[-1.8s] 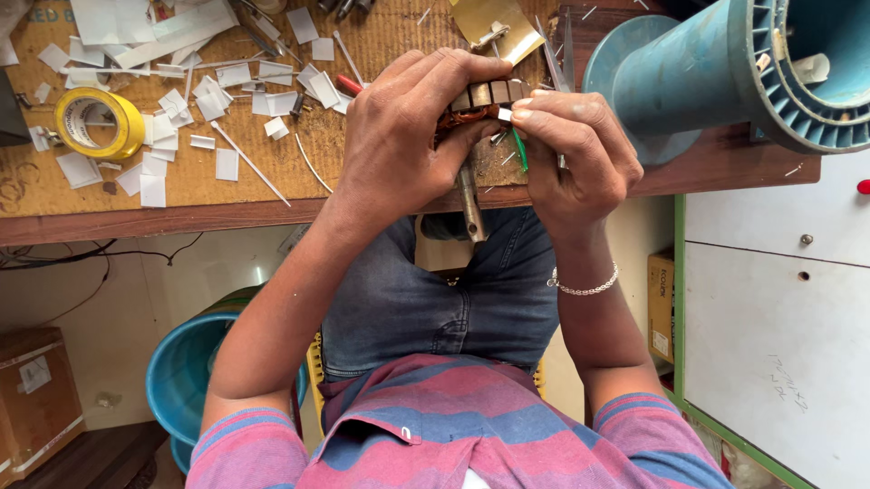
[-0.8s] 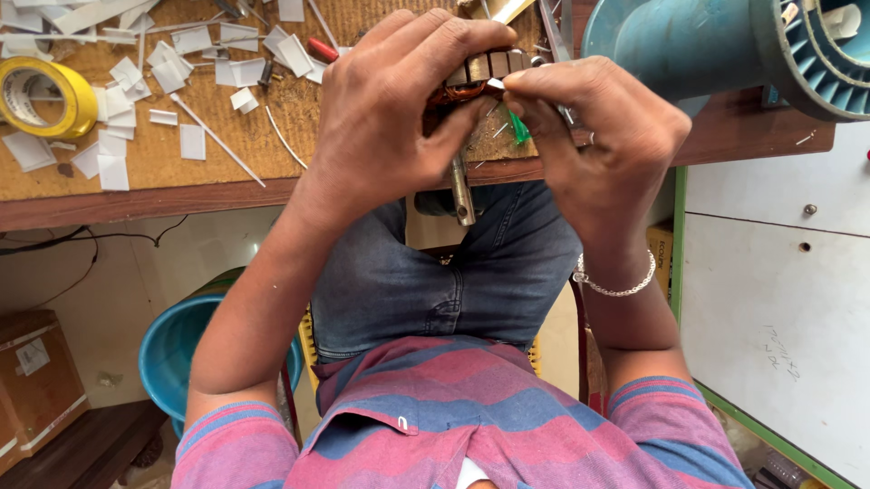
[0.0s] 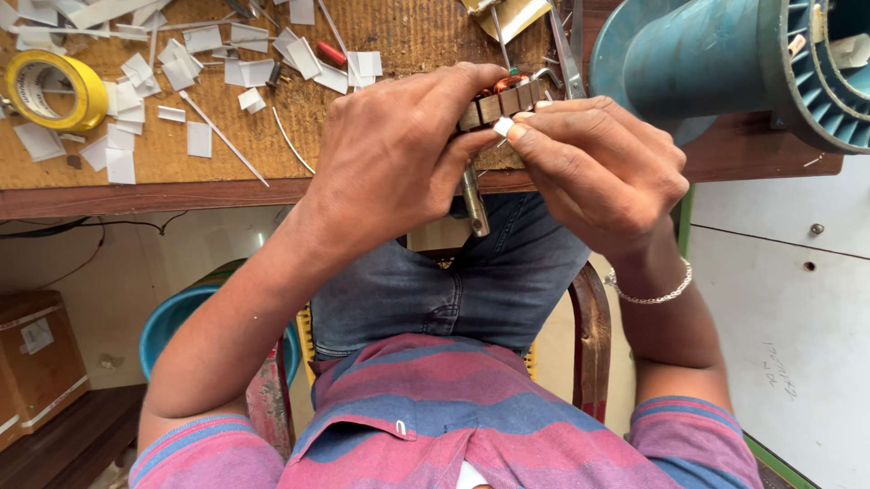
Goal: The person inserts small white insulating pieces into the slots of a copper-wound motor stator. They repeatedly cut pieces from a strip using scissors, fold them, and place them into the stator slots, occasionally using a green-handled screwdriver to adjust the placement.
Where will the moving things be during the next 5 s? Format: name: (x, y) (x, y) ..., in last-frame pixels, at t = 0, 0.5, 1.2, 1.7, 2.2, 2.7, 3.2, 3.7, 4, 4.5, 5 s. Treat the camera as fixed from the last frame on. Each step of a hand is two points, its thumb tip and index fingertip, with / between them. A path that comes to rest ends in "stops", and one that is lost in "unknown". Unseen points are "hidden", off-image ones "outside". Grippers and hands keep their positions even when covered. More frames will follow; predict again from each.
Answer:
copper-wound motor stator with shaft: (476, 109) (515, 107) (518, 90) (501, 64) (496, 66) (479, 59) (449, 75) (451, 75) (453, 75) (460, 71) (463, 68)
small white insulating piece: (503, 126) (539, 122) (540, 101) (519, 69) (512, 84) (509, 86) (473, 119) (466, 122) (472, 117) (472, 116) (479, 110)
left hand: (490, 136)/(496, 76) (530, 135)/(517, 74) (527, 120)/(499, 74) (516, 89)/(480, 53) (511, 96)/(489, 52) (497, 98)/(501, 20) (452, 147)/(475, 56) (475, 136)/(441, 62) (480, 122)/(445, 61) (483, 127)/(441, 58) (486, 110)/(448, 58)
right hand: (514, 133)/(514, 125) (554, 134)/(545, 120) (537, 113)/(532, 101) (540, 84)/(523, 55) (527, 94)/(512, 75) (504, 76)/(535, 53) (465, 120)/(500, 44) (459, 131)/(487, 57) (465, 118)/(488, 51) (467, 118)/(484, 47) (474, 108)/(492, 48)

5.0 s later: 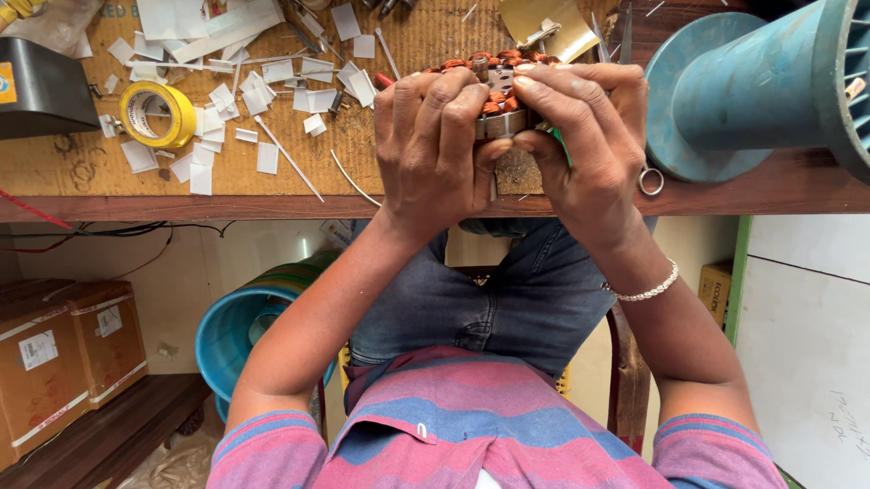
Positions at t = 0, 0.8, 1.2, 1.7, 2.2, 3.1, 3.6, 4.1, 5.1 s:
small white insulating piece: hidden hidden hidden hidden hidden hidden hidden (289, 209) (534, 214)
steel scissors: (623, 60) (623, 60) (623, 60) (623, 60) (623, 60) (623, 60) (623, 60) (623, 60) (542, 270)
thin curved white sleeve: (351, 182) (351, 182) (351, 182) (351, 182) (333, 209) (344, 93) stops
left hand: (513, 136)/(482, 87) (524, 125)/(499, 83) (519, 139)/(512, 94) (485, 133)/(504, 71) (309, 242)/(294, 220) (204, 163)/(171, 148) (239, 101)/(210, 95) (286, 214)/(272, 192) (528, 205)/(531, 193)
right hand: (502, 133)/(523, 80) (521, 115)/(540, 72) (518, 117)/(545, 61) (522, 127)/(545, 73) (587, 129)/(601, 98) (689, 179)/(673, 169) (632, 186)/(632, 180) (617, 201)/(642, 170) (522, 355)/(499, 289)

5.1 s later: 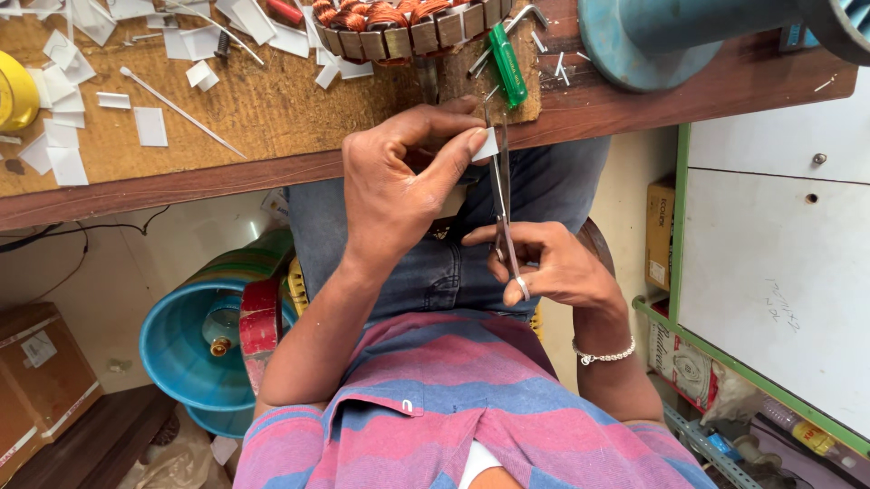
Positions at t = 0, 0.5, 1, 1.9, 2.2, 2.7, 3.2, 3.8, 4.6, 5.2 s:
small white insulating piece: (484, 144) (480, 146) (481, 164) (486, 140) (487, 138) (450, 118) (413, 180) (460, 166) (480, 288) (448, 249)
steel scissors: (503, 211) (500, 204) (575, 148) (495, 198) (499, 194) (620, 126) (575, 39) stops
left hand: (475, 135)/(477, 121) (474, 132)/(474, 119) (468, 154)/(469, 127) (476, 131)/(479, 134) (479, 128)/(480, 134) (429, 119)/(441, 93) (399, 180)/(402, 166) (448, 169)/(446, 168) (467, 283)/(467, 283) (432, 262)/(423, 270)
right hand: (494, 305)/(461, 241) (486, 289)/(472, 258) (509, 249)/(495, 176) (476, 307)/(449, 239) (481, 298)/(462, 245) (580, 207)/(591, 136) (601, 117)/(605, 90) (476, 171)/(479, 154) (495, 300)/(507, 289) (454, 240)/(453, 212)

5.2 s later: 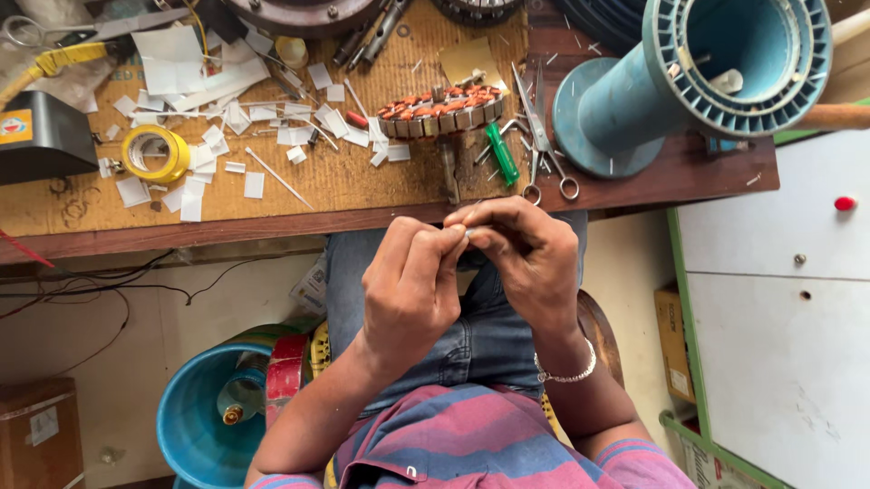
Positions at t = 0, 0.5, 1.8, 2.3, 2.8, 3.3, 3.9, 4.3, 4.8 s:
copper-wound motor stator with shaft: (440, 111) (440, 111) (440, 111) (440, 111) (440, 111) (440, 111) (440, 111) (461, 120) (461, 117)
small white insulating piece: (468, 234) (488, 226) (517, 186) (493, 193) (474, 201) (474, 260) (443, 261) (565, 185) (482, 153)
left hand: (457, 239)/(453, 236) (485, 233)/(478, 209) (508, 205)/(509, 195) (483, 197)/(480, 186) (468, 207)/(463, 193) (481, 260)/(482, 230) (449, 257)/(441, 251) (469, 144)/(472, 82) (465, 122)/(464, 85)
right hand: (471, 233)/(471, 216) (503, 223)/(507, 213) (531, 207)/(533, 173) (493, 195)/(504, 173) (475, 208)/(488, 190) (479, 253)/(472, 252) (451, 254)/(440, 262) (579, 187)/(575, 180) (486, 149)/(497, 147)

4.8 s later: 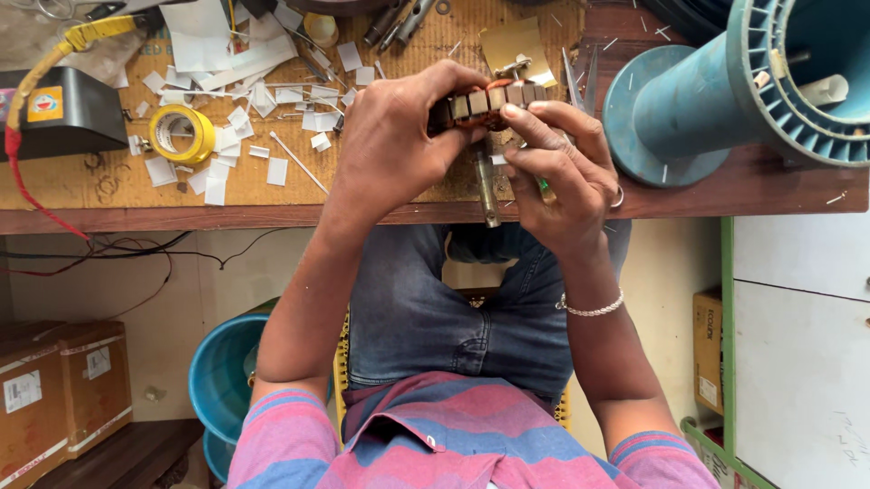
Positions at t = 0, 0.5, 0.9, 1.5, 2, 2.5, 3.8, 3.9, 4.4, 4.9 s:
copper-wound motor stator with shaft: (483, 106) (483, 91) (484, 105) (491, 102) (494, 103) (494, 105) (493, 113) (493, 119) (504, 126) (519, 123)
small white insulating piece: (499, 160) (497, 124) (504, 127) (527, 102) (518, 102) (523, 101) (513, 119) (511, 129) (518, 133) (527, 125)
left hand: (481, 125)/(481, 82) (485, 106)/(493, 23) (496, 112)/(509, 53) (500, 113)/(512, 56) (503, 115)/(511, 60) (506, 116)/(517, 62) (492, 130)/(513, 74) (494, 139)/(513, 81) (510, 141)/(517, 87) (518, 141)/(518, 87)
right hand: (505, 154)/(516, 155) (490, 116)/(508, 110) (500, 108)/(527, 99) (529, 91)/(546, 88) (524, 100)/(534, 92) (535, 99)/(544, 92) (520, 122)/(535, 111) (515, 128)/(530, 116) (523, 145)/(526, 129) (537, 135)/(533, 119)

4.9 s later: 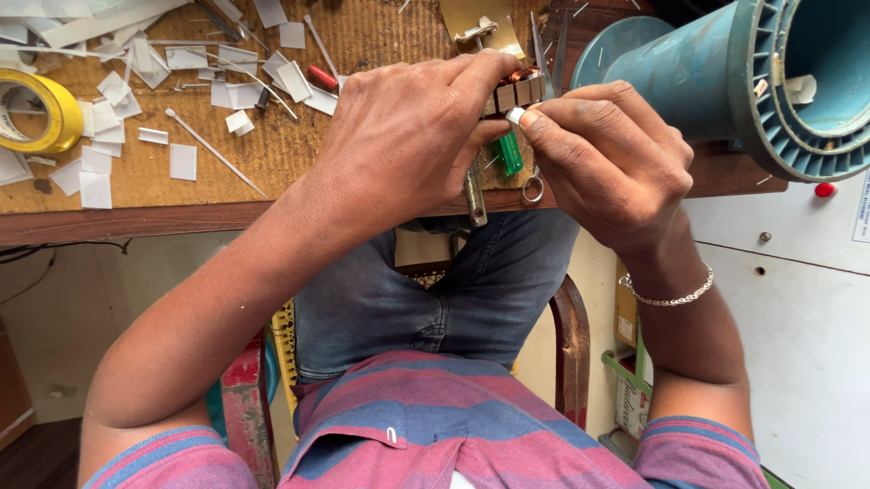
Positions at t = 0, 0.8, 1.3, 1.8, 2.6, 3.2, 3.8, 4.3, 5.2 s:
copper-wound motor stator with shaft: (489, 98) (485, 105) (482, 94) (489, 75) (503, 87) (505, 90) (520, 75) (493, 75) (468, 114)
small white insulating piece: (517, 115) (511, 127) (505, 112) (509, 93) (534, 99) (540, 104) (536, 86) (514, 105) (473, 139)
left hand: (498, 128)/(500, 61) (508, 143)/(487, 92) (499, 122)/(475, 76) (505, 103)/(476, 53) (492, 111)/(514, 5) (498, 118)/(514, 20) (488, 103)/(502, 38) (455, 105)/(481, 46) (454, 149)/(483, 66)
right hand: (525, 125)/(527, 110) (537, 142)/(512, 121) (511, 116)/(503, 105) (525, 97)/(517, 84) (540, 99)/(545, 95) (537, 107)/(539, 104) (534, 101)/(531, 83) (524, 100)/(506, 76) (480, 151)/(519, 86)

